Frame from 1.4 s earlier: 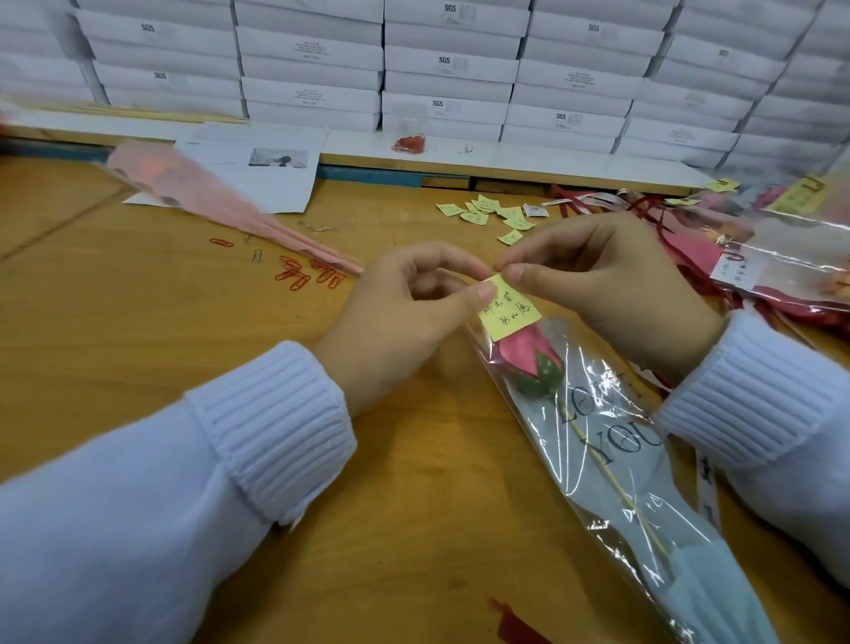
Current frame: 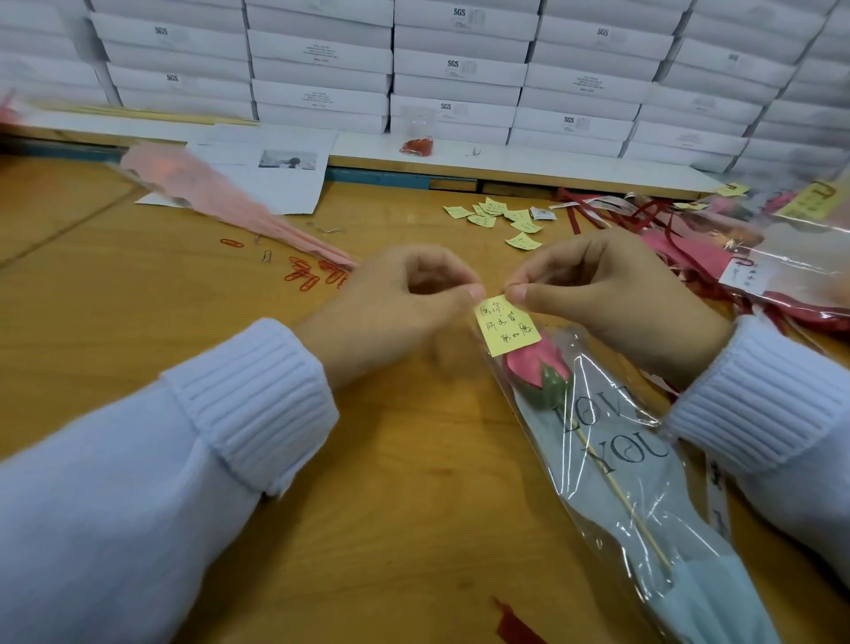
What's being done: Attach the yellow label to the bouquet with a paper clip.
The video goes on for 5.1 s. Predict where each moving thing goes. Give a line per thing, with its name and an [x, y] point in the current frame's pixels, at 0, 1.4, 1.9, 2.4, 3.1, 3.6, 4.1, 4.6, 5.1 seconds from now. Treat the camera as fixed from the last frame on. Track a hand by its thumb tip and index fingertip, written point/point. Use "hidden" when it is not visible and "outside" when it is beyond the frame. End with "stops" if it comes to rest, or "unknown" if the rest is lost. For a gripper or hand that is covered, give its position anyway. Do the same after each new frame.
yellow handwritten label: [506, 325] [494, 326] [491, 341] [495, 342] [497, 340] [503, 338] [504, 340] [504, 333] [508, 340]
rose bouquet with blue wrapping: [614, 478] [610, 486] [609, 497] [614, 497] [615, 498] [618, 492] stops
red paper clip: hidden [472, 267] [485, 294] [484, 298] [484, 303] [487, 302] [498, 321] [500, 313] [508, 323]
left hand: [482, 288]/[488, 291] [464, 247]/[467, 251] [481, 267]/[481, 278] [479, 267]/[479, 280] [489, 280]/[485, 293] [492, 306]/[490, 294] [495, 306]/[511, 307] [489, 303]/[495, 313] [493, 310]/[498, 319]
right hand: [505, 295]/[499, 293] [494, 294]/[490, 291] [485, 302]/[498, 279] [488, 316]/[496, 298] [492, 315]/[494, 300] [494, 307]/[498, 293] [494, 302]/[497, 288] [494, 299]/[485, 292] [500, 318]/[500, 315]

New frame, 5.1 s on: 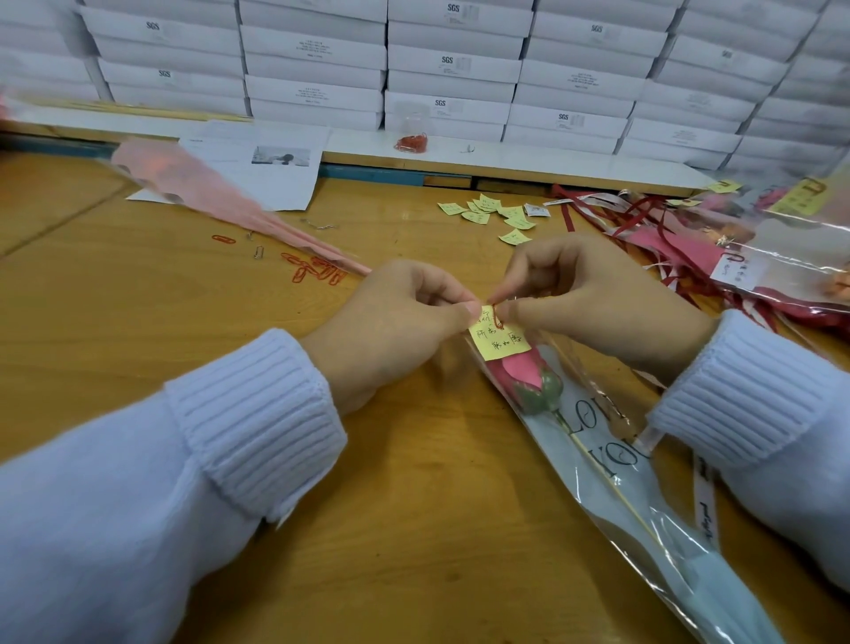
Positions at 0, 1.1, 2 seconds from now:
yellow handwritten label: [498, 335] [492, 324] [500, 259]
rose bouquet with blue wrapping: [608, 481] [601, 479] [594, 430]
red paper clip: [498, 317] [497, 306] [511, 245]
left hand: [484, 305]/[488, 314] [478, 294]/[484, 304] [539, 324]/[511, 318]
right hand: [491, 313]/[490, 310] [495, 304]/[483, 293] [525, 237]/[526, 239]

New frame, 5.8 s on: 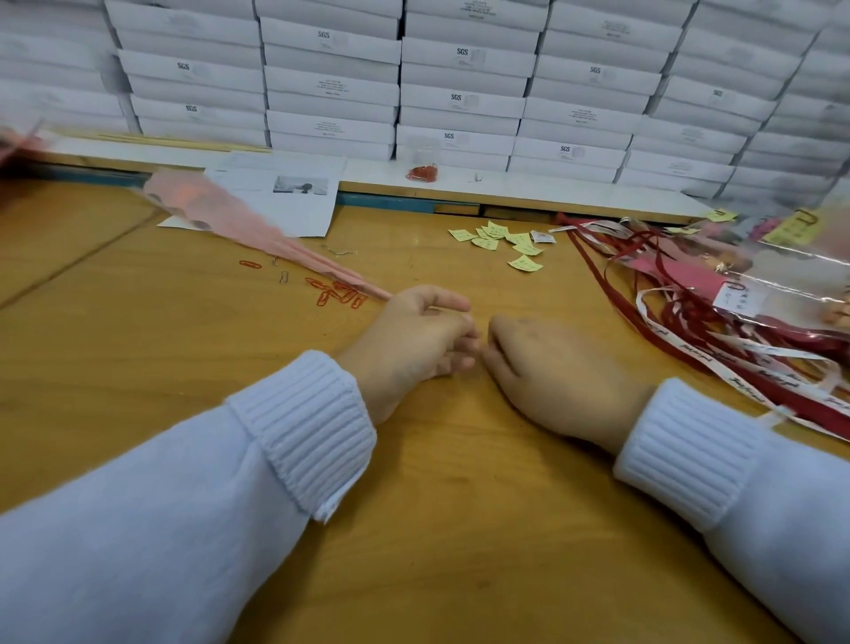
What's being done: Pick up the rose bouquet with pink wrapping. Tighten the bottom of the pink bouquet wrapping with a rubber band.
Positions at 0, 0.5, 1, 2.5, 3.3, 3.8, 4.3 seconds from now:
rose bouquet with pink wrapping: [252, 231] [252, 231] [243, 214] [540, 335] [529, 349] [528, 354] [535, 350]
right hand: [476, 340]/[493, 350] [473, 344]/[491, 358] [473, 342]/[491, 357] [516, 335]/[511, 342] [514, 361]/[517, 361] [504, 363]/[500, 373] [510, 348]/[520, 359]

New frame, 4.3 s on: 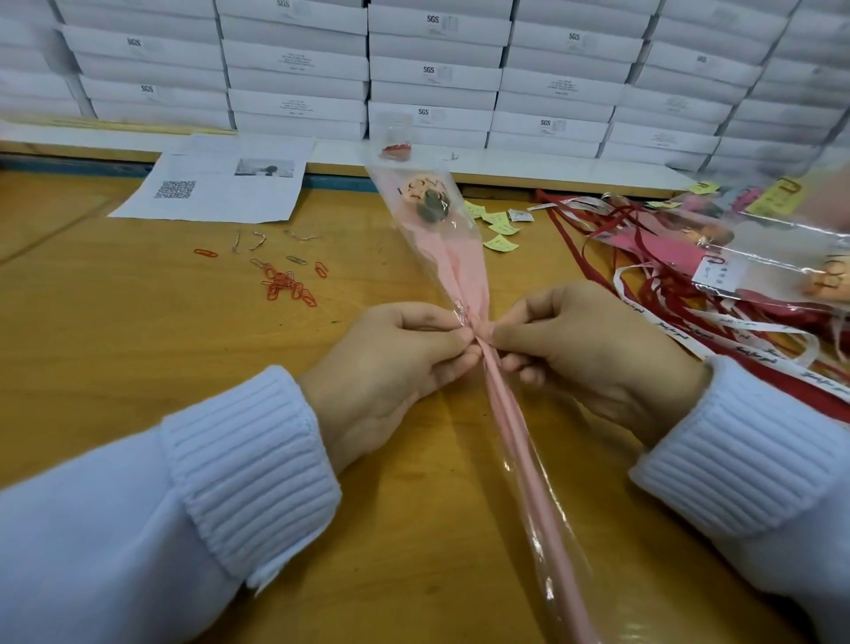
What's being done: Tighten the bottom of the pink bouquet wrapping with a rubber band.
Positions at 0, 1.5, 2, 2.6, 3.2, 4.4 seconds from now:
rose bouquet with pink wrapping: [479, 335] [456, 334] [467, 334] [468, 326] [478, 325] [463, 332]
left hand: [475, 336]/[481, 331] [457, 311]/[466, 326] [480, 305]/[487, 325] [479, 305]/[490, 314] [482, 301]/[498, 317] [467, 304]/[474, 324]
right hand: [471, 333]/[482, 345] [454, 329]/[457, 351] [474, 336]/[461, 337] [471, 322]/[451, 342] [473, 331]/[461, 339] [455, 332]/[455, 355]

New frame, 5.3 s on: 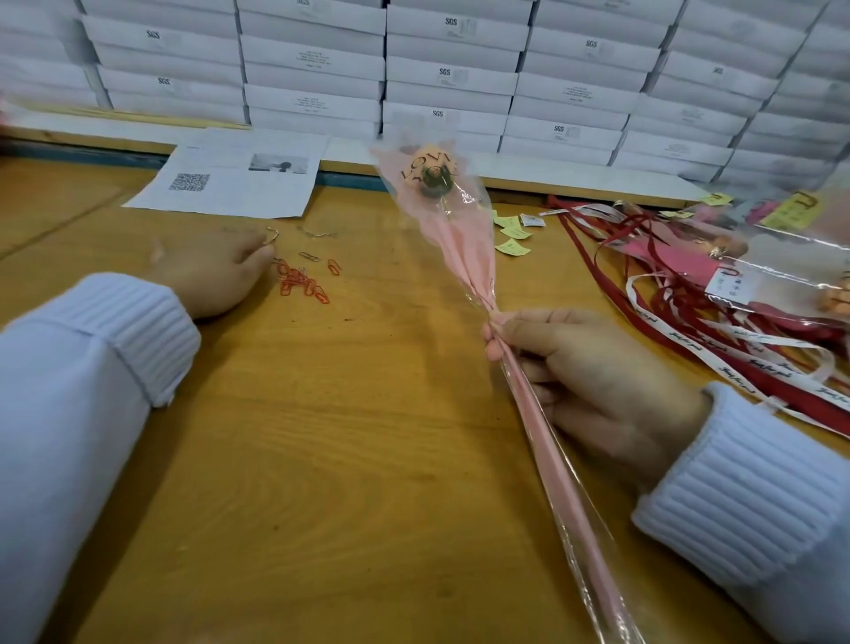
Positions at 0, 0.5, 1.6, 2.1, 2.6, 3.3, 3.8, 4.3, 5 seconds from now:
rose bouquet with pink wrapping: [499, 332] [496, 334] [496, 335] [498, 336] [500, 345] [484, 337] [481, 340] [487, 339] [500, 328]
thin metallic twist tie: hidden hidden [272, 268] [334, 275] [473, 292] [486, 319] [485, 325] [492, 324] [494, 309]
left hand: [272, 245]/[262, 234] [276, 247]/[263, 255] [261, 252]/[270, 254] [234, 218]/[239, 208] [497, 304]/[501, 307] [483, 323]/[481, 325] [491, 320]/[491, 337] [489, 328]/[505, 329] [487, 325]/[510, 309]
right hand: [483, 325]/[471, 342] [483, 329]/[472, 346] [481, 329]/[469, 346] [486, 326]/[471, 342] [484, 321]/[473, 347] [469, 316]/[449, 352] [476, 319]/[461, 364] [476, 320]/[463, 350] [492, 310]/[484, 311]

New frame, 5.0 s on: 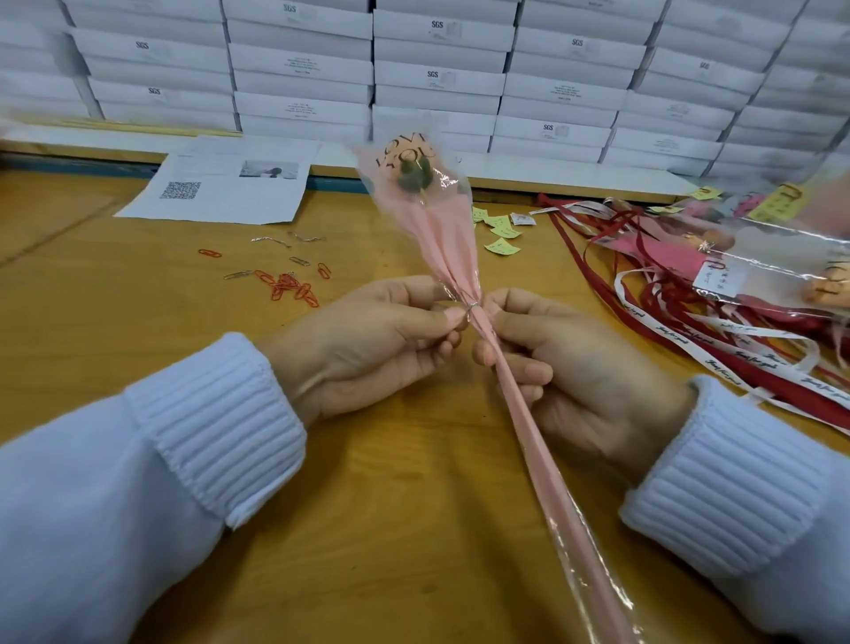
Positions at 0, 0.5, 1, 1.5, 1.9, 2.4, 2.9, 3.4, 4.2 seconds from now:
thin metallic twist tie: [471, 308] [478, 296] [481, 303] [469, 311] [451, 326] [453, 319] [450, 314] [456, 293] [473, 302]
left hand: [470, 324]/[493, 307] [477, 311]/[506, 295] [480, 313]/[499, 327] [472, 315]/[486, 325] [477, 325]/[475, 335] [466, 319]/[464, 332] [465, 325]/[467, 330] [479, 332]/[497, 326] [488, 282]/[496, 315]
right hand: [477, 309]/[467, 311] [477, 309]/[470, 321] [471, 316]/[465, 321] [471, 293]/[468, 313] [470, 308]/[458, 313] [469, 300]/[465, 320] [466, 310]/[453, 308] [469, 292]/[464, 319] [476, 302]/[462, 308]

